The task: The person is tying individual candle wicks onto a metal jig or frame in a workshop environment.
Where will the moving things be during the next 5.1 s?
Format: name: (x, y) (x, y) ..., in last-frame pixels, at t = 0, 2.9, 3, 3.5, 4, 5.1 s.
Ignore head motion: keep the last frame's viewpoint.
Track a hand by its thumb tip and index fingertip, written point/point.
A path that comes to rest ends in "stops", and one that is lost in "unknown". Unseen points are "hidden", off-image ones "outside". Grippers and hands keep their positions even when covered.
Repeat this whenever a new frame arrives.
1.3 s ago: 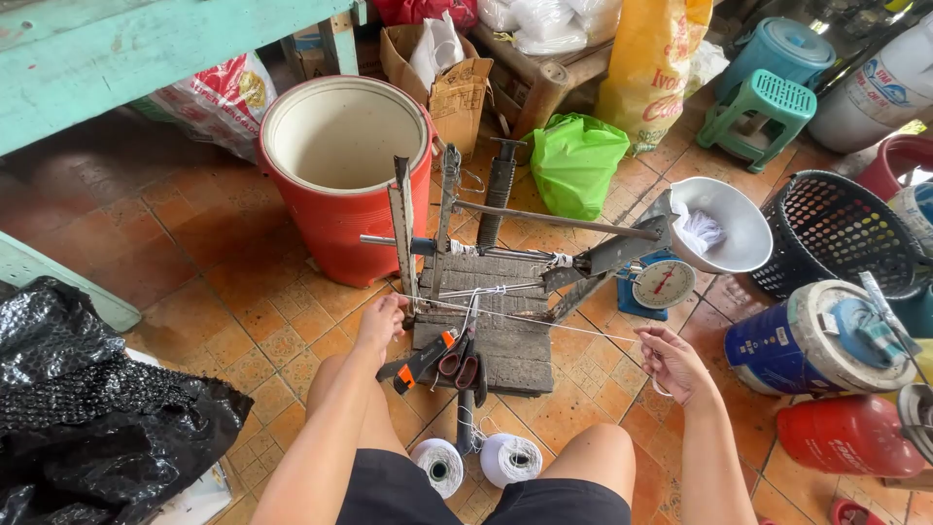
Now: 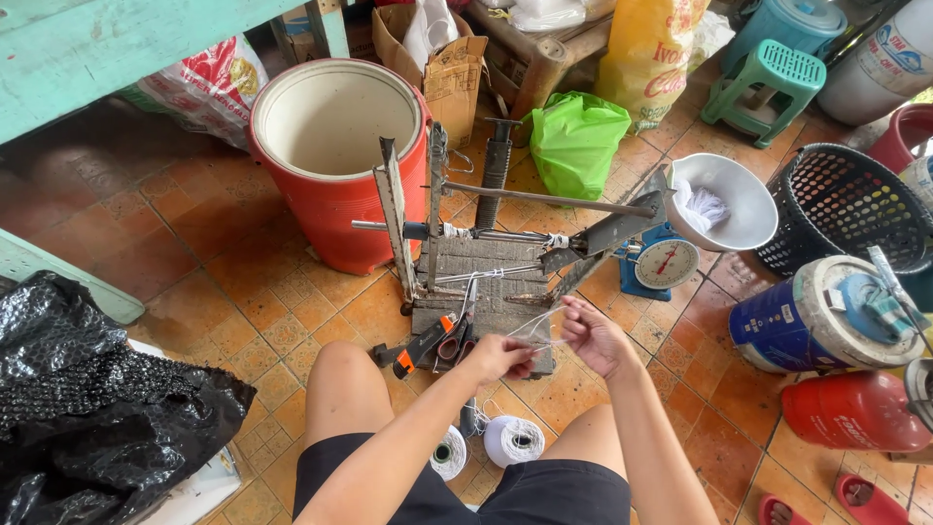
white wick string: (532, 324) (466, 291) (467, 297) (488, 292) (496, 314) (495, 353)
left hand: (534, 352)/(537, 351) (451, 349)/(454, 358) (463, 324)/(461, 331) (491, 317)/(496, 309) (498, 356)/(506, 358) (497, 375)/(509, 379)

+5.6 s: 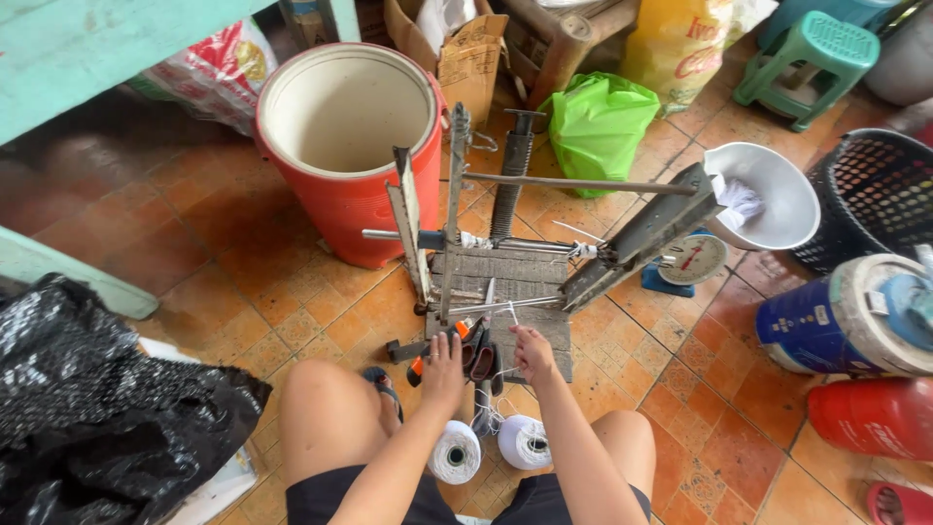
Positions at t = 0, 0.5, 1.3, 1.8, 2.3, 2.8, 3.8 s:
white wick string: (515, 318) (529, 327) (519, 346) (576, 405) (765, 388) (664, 362) (570, 361)
orange and black utility knife: (429, 354) (451, 374) (495, 348) (482, 349) (456, 345) (463, 334) (457, 322)
metal winding jig frame: (536, 233) (530, 232) (549, 229) (557, 253) stops
left hand: (456, 373)/(458, 341) (446, 392)/(440, 373) (496, 357)/(479, 351) (484, 359)/(468, 353) (452, 362)/(443, 343) (478, 355)/(454, 329) (473, 327)/(476, 347)
right hand: (521, 328)/(514, 329) (556, 327)/(550, 337) (548, 332)/(547, 345) (603, 387)/(612, 403) (803, 366)/(799, 363) (693, 345)/(682, 339) (654, 351)/(644, 345)

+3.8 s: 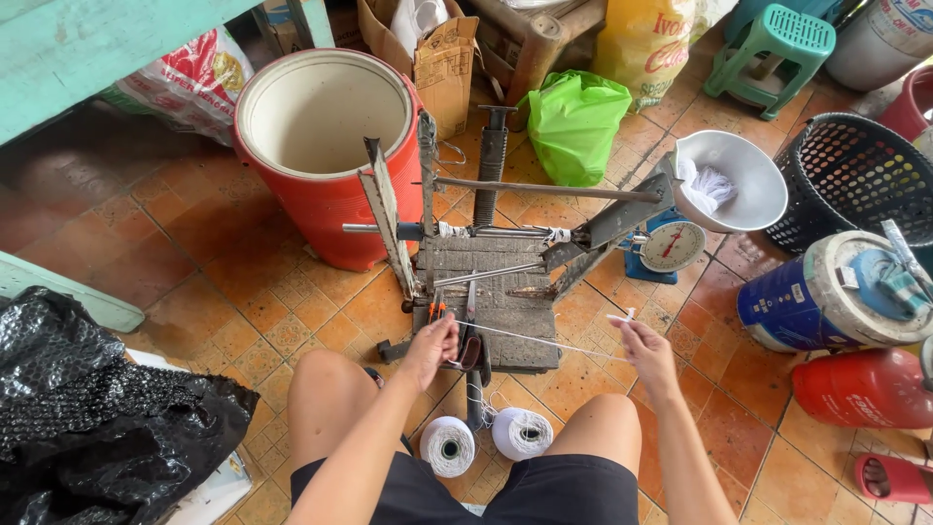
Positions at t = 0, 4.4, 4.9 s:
left hand: (452, 315)/(456, 334) (499, 145)/(509, 136) (490, 150)/(507, 137)

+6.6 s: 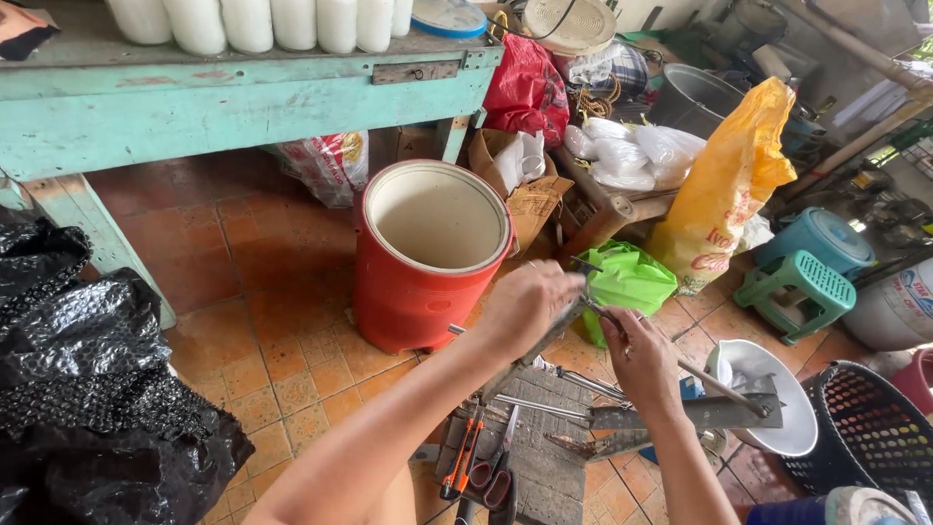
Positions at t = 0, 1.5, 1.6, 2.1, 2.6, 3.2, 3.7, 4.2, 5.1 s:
metal winding jig frame: (612, 379) (593, 383) (594, 382) (590, 379) (600, 378) (630, 370) (635, 375) stops
short piece of metal wire: hidden (612, 270) (613, 272) (580, 304) (571, 302) hidden hidden hidden hidden
left hand: (574, 291)/(579, 279) (611, 263)/(629, 258) (609, 265)/(626, 262) (577, 303)/(582, 309) (578, 289)/(579, 290) (669, 364)/(706, 360) (612, 459)/(657, 453) (653, 515)/(694, 506) outside
right hand: (601, 320)/(602, 311) (563, 333)/(585, 340) (559, 338)/(581, 342) (545, 350)/(567, 345) (584, 330)/(583, 324) (574, 318)/(580, 318) (583, 309)/(589, 304) (573, 312)/(576, 301) (585, 315)/(586, 309)

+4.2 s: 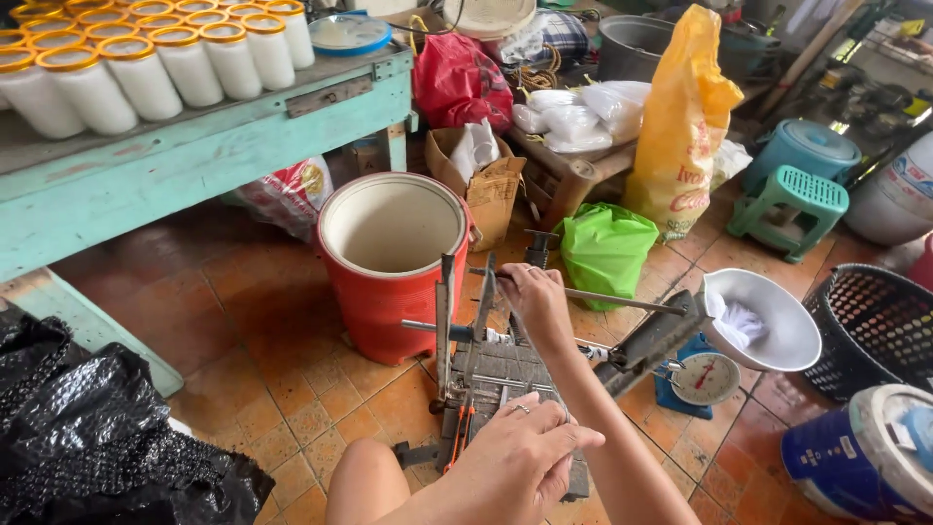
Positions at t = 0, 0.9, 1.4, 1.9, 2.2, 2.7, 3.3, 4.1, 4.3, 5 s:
metal winding jig frame: (561, 332) (559, 332) (556, 336) (561, 344) (564, 348) (574, 357) (578, 355) (575, 361) (572, 358) (560, 340)
short piece of metal wire: hidden hidden (525, 401) (402, 327) (438, 299) hidden hidden (480, 313) (468, 313) (463, 320)
left hand: (563, 450)/(598, 433) (585, 459)/(614, 446) (528, 422)/(544, 379) (378, 325)/(368, 351) (402, 263)/(380, 273) (554, 268)/(541, 264) (464, 403)/(475, 402) (493, 296)/(481, 296) (458, 306)/(452, 308) (468, 331)/(467, 308)
right hand: (499, 283)/(499, 272) (504, 283)/(504, 277) (511, 286)/(500, 254) (479, 310)/(493, 273) (473, 333)/(488, 294) (478, 336)/(493, 311) (478, 334)/(489, 298) (470, 354)/(492, 335) (468, 348)/(495, 335) (476, 329)/(485, 276)

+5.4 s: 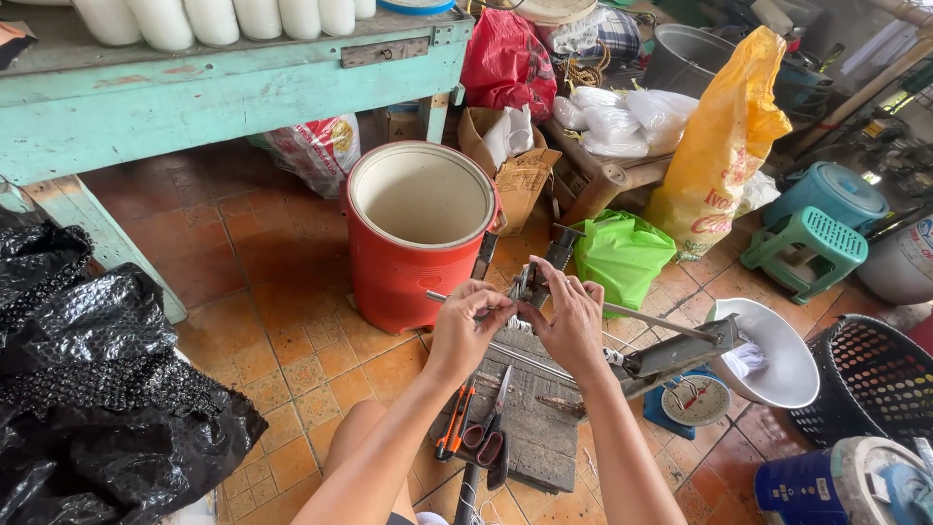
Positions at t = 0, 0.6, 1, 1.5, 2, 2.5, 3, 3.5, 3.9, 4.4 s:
metal winding jig frame: (598, 335) (602, 340) (604, 342) (602, 341) (597, 349) (590, 362) (601, 359) (598, 353) (601, 346) (597, 344)
short piece of metal wire: (493, 311) (497, 282) (514, 307) (505, 307) (506, 323) (507, 309) (507, 335) (504, 320) (509, 314) (501, 316)
left hand: (512, 311)/(512, 307) (481, 280)/(485, 293) (522, 328)/(519, 328) (501, 323)/(510, 328) (507, 331)/(504, 343) (509, 296)/(501, 308) (496, 341)/(506, 348) (499, 323)/(503, 329) (518, 339)/(516, 338) (489, 321)/(493, 326)
right hand: (519, 306)/(535, 260) (513, 309)/(531, 262) (520, 313)/(533, 265) (511, 305)/(531, 268) (506, 322)/(515, 295) (504, 335)/(513, 311) (509, 346)/(516, 301) (497, 313)/(517, 294) (509, 318)/(519, 283) (505, 316)/(518, 283)

